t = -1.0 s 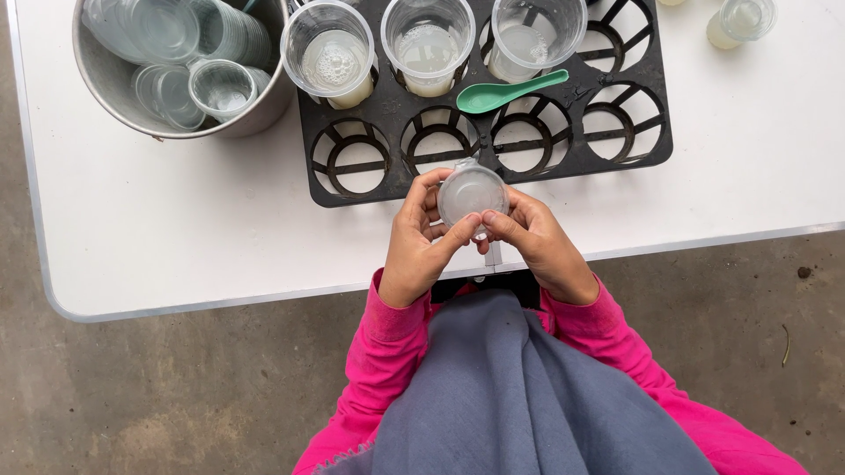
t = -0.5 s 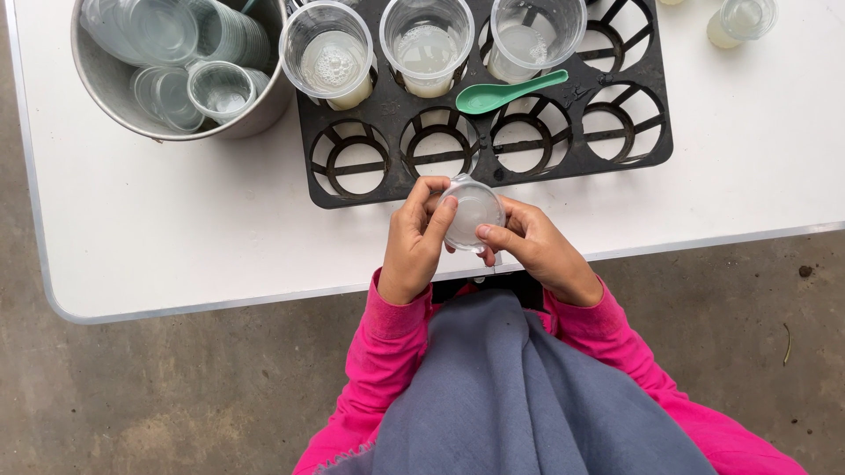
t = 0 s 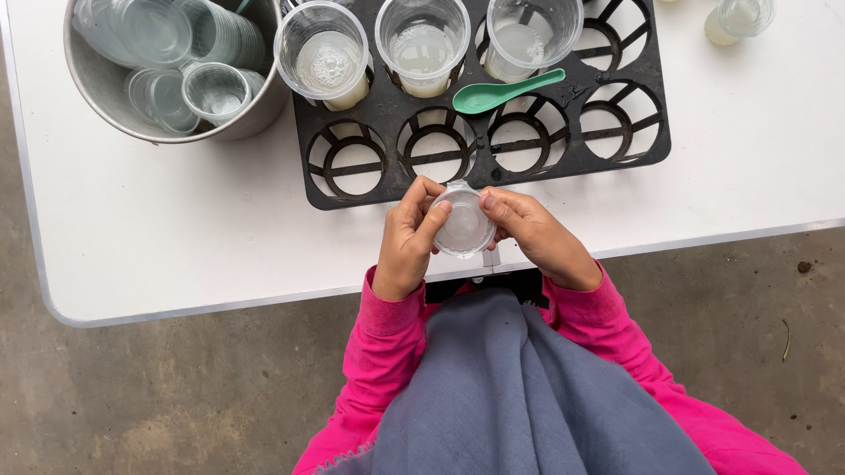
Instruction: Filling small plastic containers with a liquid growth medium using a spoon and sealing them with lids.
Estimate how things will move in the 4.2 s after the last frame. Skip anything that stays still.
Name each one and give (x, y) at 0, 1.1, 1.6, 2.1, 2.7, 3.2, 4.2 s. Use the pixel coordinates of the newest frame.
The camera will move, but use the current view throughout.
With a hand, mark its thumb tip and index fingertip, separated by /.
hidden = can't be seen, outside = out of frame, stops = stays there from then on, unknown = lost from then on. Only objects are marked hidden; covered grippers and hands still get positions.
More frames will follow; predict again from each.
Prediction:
small clear lidded plastic container: (461, 220) (478, 208) (617, 142) (688, 78) (682, 51) (683, 46) (692, 27)
left hand: (445, 203)/(451, 203) (479, 215)/(467, 183) (451, 207)/(453, 180) (440, 210)/(448, 190) (445, 216)/(454, 198) stops
right hand: (485, 197)/(464, 211) (487, 210)/(477, 203) (643, 142)/(621, 150) (705, 70)/(706, 82) (702, 42)/(696, 54) (660, 62)/(716, 47) (682, 55)/(708, 22)

